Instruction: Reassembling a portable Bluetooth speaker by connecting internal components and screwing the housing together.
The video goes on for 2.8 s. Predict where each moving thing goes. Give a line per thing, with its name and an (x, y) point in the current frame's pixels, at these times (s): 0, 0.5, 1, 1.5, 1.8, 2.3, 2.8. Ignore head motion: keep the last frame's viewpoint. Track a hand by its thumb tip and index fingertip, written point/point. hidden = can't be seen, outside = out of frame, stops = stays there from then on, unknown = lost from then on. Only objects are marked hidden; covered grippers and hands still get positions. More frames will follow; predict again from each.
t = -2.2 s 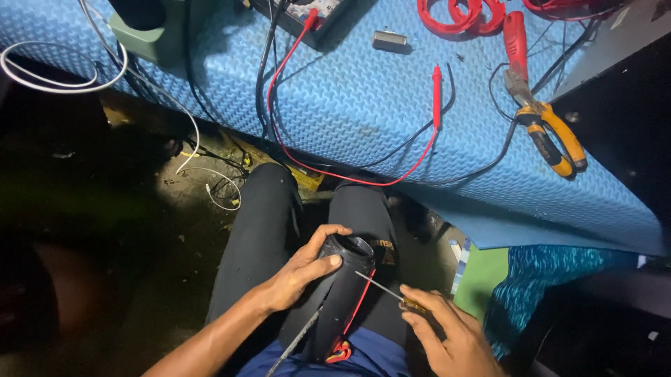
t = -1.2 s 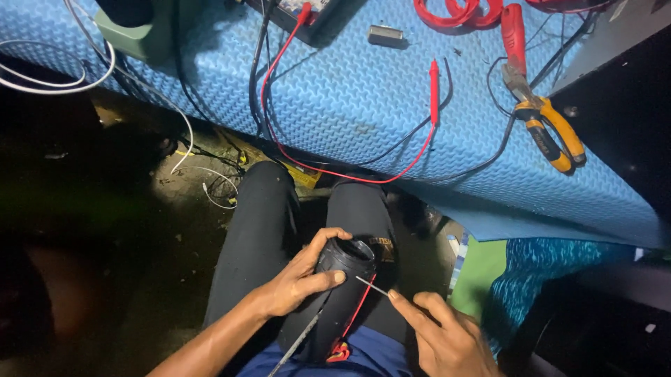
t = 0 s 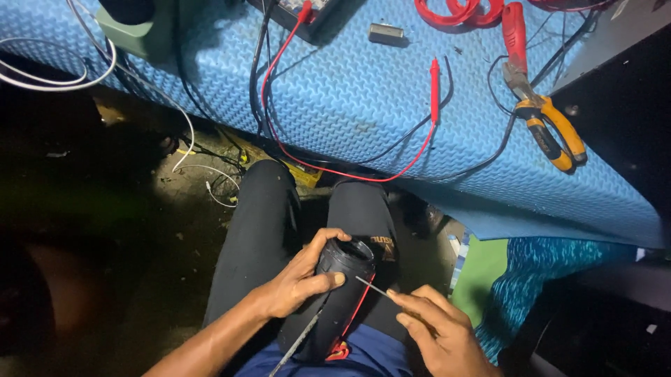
screwdriver with amber handle: (398, 301) (401, 309) (390, 300) (393, 302) (393, 305) (393, 307) (393, 316)
left hand: (339, 277)/(349, 246) (350, 287)/(351, 248) (344, 281)/(341, 249) (345, 285)/(343, 252) (343, 287)/(340, 253) (345, 290)/(341, 255) (348, 300)/(343, 263)
right hand: (403, 315)/(390, 289) (397, 314)/(378, 293) (399, 308)/(375, 289) (399, 310)/(376, 293) (405, 313)/(380, 297) (391, 315)/(376, 294) (398, 325)/(375, 304)

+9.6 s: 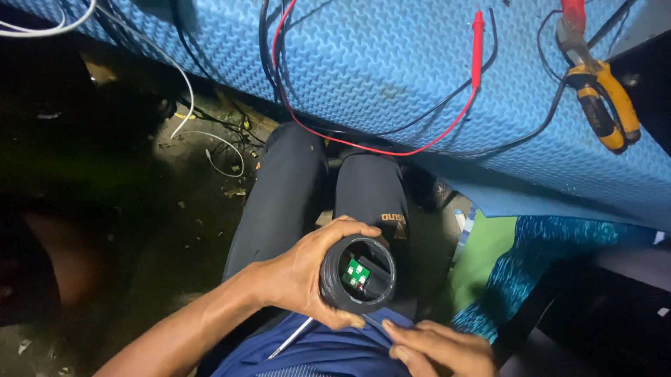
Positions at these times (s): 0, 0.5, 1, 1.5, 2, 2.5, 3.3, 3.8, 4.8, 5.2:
black cylindrical speaker body with red strip: (358, 276) (357, 274) (360, 275) (359, 271) (355, 273) (347, 263) (482, 116) (488, 32) (501, 11) (488, 24)
screwdriver with amber handle: (396, 339) (400, 336) (395, 332) (405, 330) (405, 330) (394, 301) outside outside outside outside
left hand: (359, 324)/(374, 230) (357, 320)/(374, 230) (360, 320)/(376, 231) (362, 314)/(374, 226) (359, 316)/(369, 230) (354, 282)/(362, 214) outside outside outside outside
right hand: (390, 352)/(388, 329) (402, 344)/(385, 317) (399, 342)/(396, 331) (408, 337)/(386, 312) (396, 333)/(381, 309) (413, 321)/(384, 289) unknown

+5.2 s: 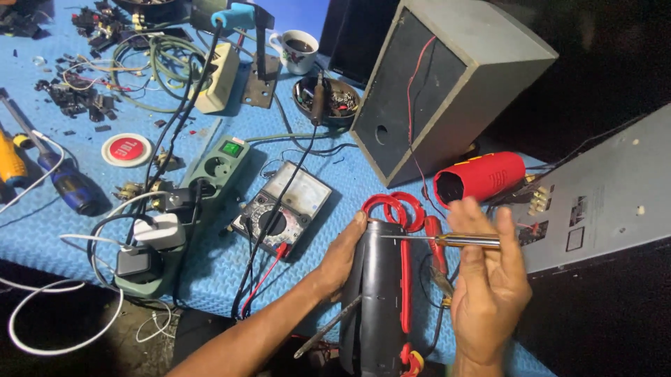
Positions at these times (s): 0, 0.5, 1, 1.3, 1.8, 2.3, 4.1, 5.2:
black cylindrical speaker body with red strip: (377, 298) (377, 298) (377, 299) (377, 300) (379, 302) (379, 302) (367, 307) (359, 302)
screwdriver with amber handle: (442, 240) (442, 237) (447, 240) (452, 245) (447, 247) (445, 249) (456, 374) (523, 299)
left hand: (362, 214)/(384, 234) (360, 213)/(386, 241) (361, 213)/(385, 244) (365, 214)/(395, 240) (365, 218)/(390, 229) (366, 219)/(390, 228) (357, 219)/(388, 227) (337, 209)/(367, 220)
right hand: (472, 248)/(504, 213) (470, 236)/(496, 207) (463, 241)/(506, 208) (473, 249)/(508, 227) (464, 251)/(496, 223) (475, 254)/(515, 221) outside/(451, 356) (580, 367)/(532, 284)

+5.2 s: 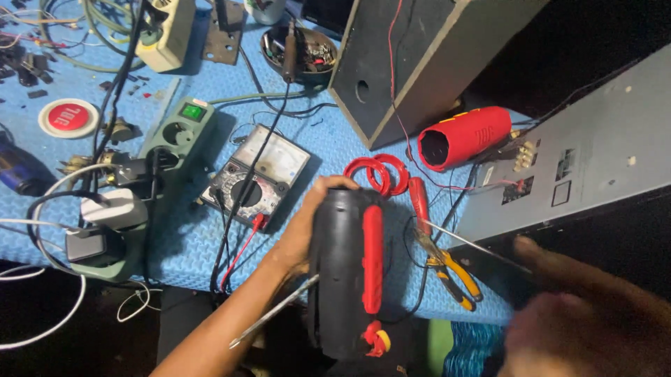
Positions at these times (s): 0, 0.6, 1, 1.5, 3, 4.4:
black cylindrical speaker body with red strip: (348, 274) (198, 325) (217, 333) (232, 322) (341, 256) (325, 275)
screwdriver with amber handle: (519, 266) hidden hidden hidden (475, 305) (424, 253)
left hand: (320, 179)/(353, 189) (124, 258)/(172, 249) (148, 268)/(218, 263) (166, 252)/(232, 251) (354, 166)/(366, 194) (367, 199)/(363, 213)
right hand: (578, 333)/(528, 249) (400, 247)/(399, 231) (385, 219)/(382, 219) (340, 228)/(340, 207) (509, 316)/(488, 296) (420, 261)/(402, 235)

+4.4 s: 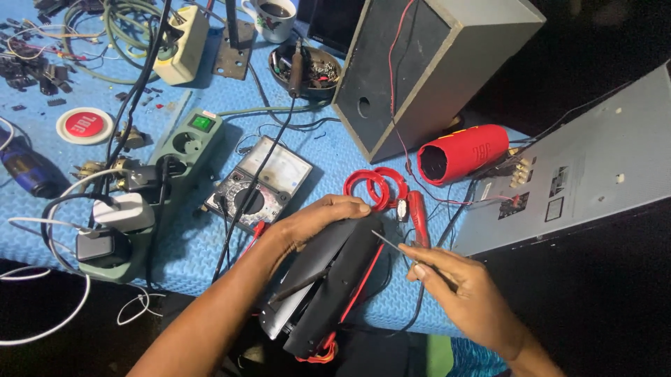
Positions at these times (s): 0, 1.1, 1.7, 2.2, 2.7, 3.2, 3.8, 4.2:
black cylindrical speaker body with red strip: (325, 283) (316, 287) (316, 288) (315, 294) (316, 291) (312, 292) (314, 297) (314, 290)
screwdriver with amber handle: (421, 264) (408, 267) (413, 273) (409, 272) (413, 272) (405, 272) (411, 274) (400, 261)
left hand: (367, 210)/(363, 224) (371, 213)/(335, 219) (369, 216)/(345, 229) (369, 219)/(372, 228) (371, 215)/(330, 219) (369, 218)/(331, 221) (368, 218)/(348, 228) (368, 212)/(336, 222)
right hand: (418, 272)/(401, 246) (408, 280)/(393, 255) (410, 282)/(394, 257) (400, 275)/(388, 252) (409, 274)/(390, 249) (405, 277)/(393, 256) (406, 281)/(391, 257) (417, 274)/(388, 252)

